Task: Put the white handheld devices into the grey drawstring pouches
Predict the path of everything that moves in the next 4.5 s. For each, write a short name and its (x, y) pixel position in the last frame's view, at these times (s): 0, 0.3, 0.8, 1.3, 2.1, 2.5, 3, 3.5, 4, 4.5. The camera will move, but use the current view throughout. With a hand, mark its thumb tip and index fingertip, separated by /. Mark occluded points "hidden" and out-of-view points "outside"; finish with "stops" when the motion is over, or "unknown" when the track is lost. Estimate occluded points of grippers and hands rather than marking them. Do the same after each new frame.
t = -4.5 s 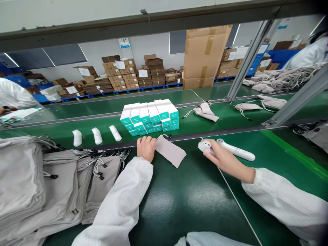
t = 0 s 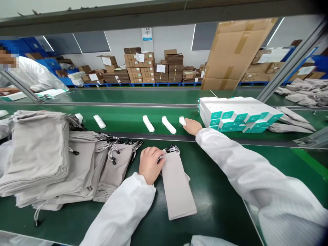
white handheld device: (169, 125) (169, 125) (169, 125) (169, 125) (169, 125) (198, 122) (202, 118) (186, 130) (173, 134) hidden
grey drawstring pouch: (178, 184) (177, 187) (165, 171) (201, 121) (275, 112) stops
grey drawstring pouch: hidden hidden (176, 184) (176, 184) (176, 184) (176, 184) (177, 183) (174, 181) (176, 173) (196, 145)
left hand: (164, 157)/(164, 157) (164, 158)/(164, 162) (168, 141)/(161, 142) (158, 148)/(158, 144) (140, 154)/(140, 158) (144, 125)/(148, 121) (162, 157)/(164, 157) (162, 153)/(164, 158) (165, 144)/(164, 146) (164, 141)/(163, 137)
right hand: (185, 126)/(184, 121) (184, 123)/(184, 110) (168, 140)/(164, 144) (218, 92)/(215, 93) (199, 120)/(196, 116) (198, 126)/(200, 126) (197, 119)/(202, 105) (180, 129)/(185, 114) (173, 136)/(169, 131) (224, 101)/(228, 101)

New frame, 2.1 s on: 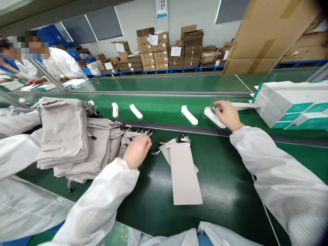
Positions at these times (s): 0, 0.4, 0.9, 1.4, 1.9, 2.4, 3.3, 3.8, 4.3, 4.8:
white handheld device: (215, 118) (213, 113) (215, 111) (195, 122) (182, 126) hidden hidden hidden hidden hidden
white handheld device: (189, 115) (189, 115) (189, 115) (189, 115) (189, 115) (189, 115) (211, 108) (187, 127) (188, 125) hidden
grey drawstring pouch: (184, 174) (184, 174) (186, 174) (184, 173) (187, 166) (213, 138) (313, 93) stops
grey drawstring pouch: hidden hidden hidden hidden hidden (193, 164) (188, 154) (185, 180) (187, 183) (211, 150)
left hand: (150, 142)/(150, 146) (155, 114)/(159, 109) (172, 147)/(174, 147) (172, 143)/(174, 148) (176, 135)/(175, 136) (175, 131)/(174, 127) (175, 139)/(177, 142) (183, 142)/(179, 145) (188, 139)/(182, 140) (166, 117)/(161, 122)
right hand: (216, 110)/(214, 105) (214, 117)/(217, 116) (214, 109)/(223, 92) (195, 119)/(201, 102) (185, 126)/(181, 121) (261, 84)/(266, 84) (215, 102)/(219, 86) (189, 120)/(192, 108) (192, 121)/(193, 111) (224, 108)/(224, 110)

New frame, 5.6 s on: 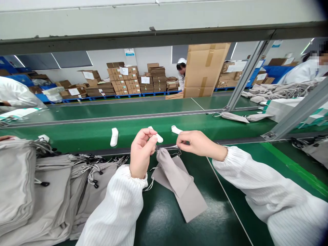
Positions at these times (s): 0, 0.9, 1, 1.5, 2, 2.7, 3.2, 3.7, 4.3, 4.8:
white handheld device: (177, 130) (177, 130) (190, 125) (188, 132) hidden hidden hidden hidden hidden hidden
white handheld device: (158, 137) (158, 137) (158, 137) (158, 137) (158, 137) (158, 137) (182, 131) hidden hidden hidden
white handheld device: (114, 137) (114, 137) (114, 137) (114, 137) (114, 137) (114, 137) (114, 137) (114, 137) (114, 137) (168, 129)
grey drawstring pouch: (173, 171) (234, 113) stops
grey drawstring pouch: (190, 198) (176, 191) (175, 188) (176, 195) (166, 205) (268, 122) stops
grey drawstring pouch: hidden hidden hidden hidden (186, 210) (176, 198) (174, 195) (166, 196) (240, 124) (240, 124)
grey drawstring pouch: hidden hidden hidden hidden hidden hidden hidden (183, 197) (181, 157) (177, 165)
left hand: (157, 135)/(155, 134) (166, 175)/(172, 168) (162, 171)/(168, 169) (164, 172)/(168, 178) (162, 155)/(157, 157) (164, 168)/(167, 169) (166, 166)/(165, 170) (159, 152)/(153, 154) (163, 156)/(162, 155) (157, 157)/(158, 157)
right hand: (180, 145)/(181, 149) (195, 122)/(193, 118) (187, 128)/(187, 125) (184, 128)/(183, 117) (173, 158)/(172, 160) (189, 128)/(188, 119) (179, 132)/(184, 111) (169, 153)/(167, 155) (178, 122)/(178, 114) (175, 134)/(169, 122)

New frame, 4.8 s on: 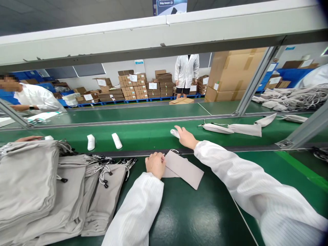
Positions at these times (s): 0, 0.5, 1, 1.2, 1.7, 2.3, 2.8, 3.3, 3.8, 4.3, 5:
white handheld device: (231, 160) (231, 160) (231, 160) (231, 160) (231, 160) (213, 154) (171, 161) hidden hidden hidden hidden
white handheld device: (117, 141) (117, 141) (117, 141) (117, 141) (117, 141) (117, 141) (117, 141) (117, 141) (117, 141) (117, 141) (167, 137)
grey drawstring pouch: (184, 169) (184, 174) (177, 188) (176, 182) (218, 134) stops
grey drawstring pouch: (170, 172) (170, 172) (170, 172) (170, 172) (169, 175) (169, 200) (162, 216) (166, 207) (193, 142) stops
grey drawstring pouch: hidden hidden hidden hidden hidden (106, 195) (106, 195) (106, 195) (123, 193) (133, 195) (155, 194)
left hand: (163, 160)/(164, 160) (164, 162)/(165, 164) (167, 153)/(165, 154) (156, 148)/(151, 152) (151, 171)/(149, 171) (161, 172)/(164, 178) (167, 179)/(164, 181) (136, 170)/(136, 172) (130, 194)/(132, 186) (131, 195)/(130, 181) (139, 174)/(141, 176)
right hand: (182, 138)/(176, 127) (172, 138)/(179, 117) (168, 148)/(165, 154) (181, 153)/(181, 151) (208, 118)/(206, 100) (214, 157)/(212, 143) (173, 158)/(171, 141) (193, 152)/(194, 151) (178, 135)/(176, 128) (140, 162)/(135, 157) (178, 139)/(173, 132)

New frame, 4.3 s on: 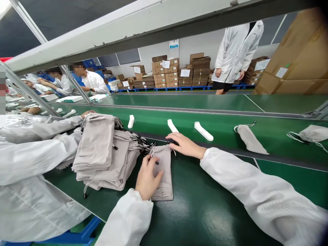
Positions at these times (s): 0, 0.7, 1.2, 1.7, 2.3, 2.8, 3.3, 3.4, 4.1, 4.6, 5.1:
white handheld device: (203, 131) (204, 128) (193, 136) (191, 140) hidden hidden hidden hidden hidden hidden hidden
white handheld device: (173, 126) (173, 126) (173, 126) (173, 126) (173, 126) (173, 126) (173, 126) (173, 126) (233, 126) (191, 138) hidden
grey drawstring pouch: (162, 172) (182, 179) (183, 178) (186, 172) (204, 143) (208, 143) (223, 131) (243, 119) (322, 135) stops
grey drawstring pouch: hidden hidden hidden hidden (192, 179) (192, 179) (192, 179) (188, 174) hidden hidden (207, 167)
left hand: (160, 172)/(160, 160) (168, 156)/(170, 158) (176, 155)/(177, 158) (184, 151)/(181, 154) (159, 131)/(152, 135) (203, 132)/(205, 122) (183, 146)/(185, 142) (177, 154)/(179, 148) unknown
right hand: (170, 146)/(166, 140) (212, 133)/(206, 123) (189, 136)/(200, 117) (189, 138)/(184, 130) (228, 119)/(229, 120) (223, 122)/(227, 123) (274, 98)/(280, 98) (283, 96)/(281, 97) (225, 127)/(222, 118) (194, 133)/(192, 120) (215, 132)/(215, 134)

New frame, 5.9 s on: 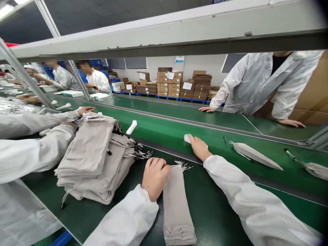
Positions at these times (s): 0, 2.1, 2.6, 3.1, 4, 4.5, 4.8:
grey drawstring pouch: (175, 198) (315, 157) stops
right hand: (195, 144)/(190, 135) outside unknown

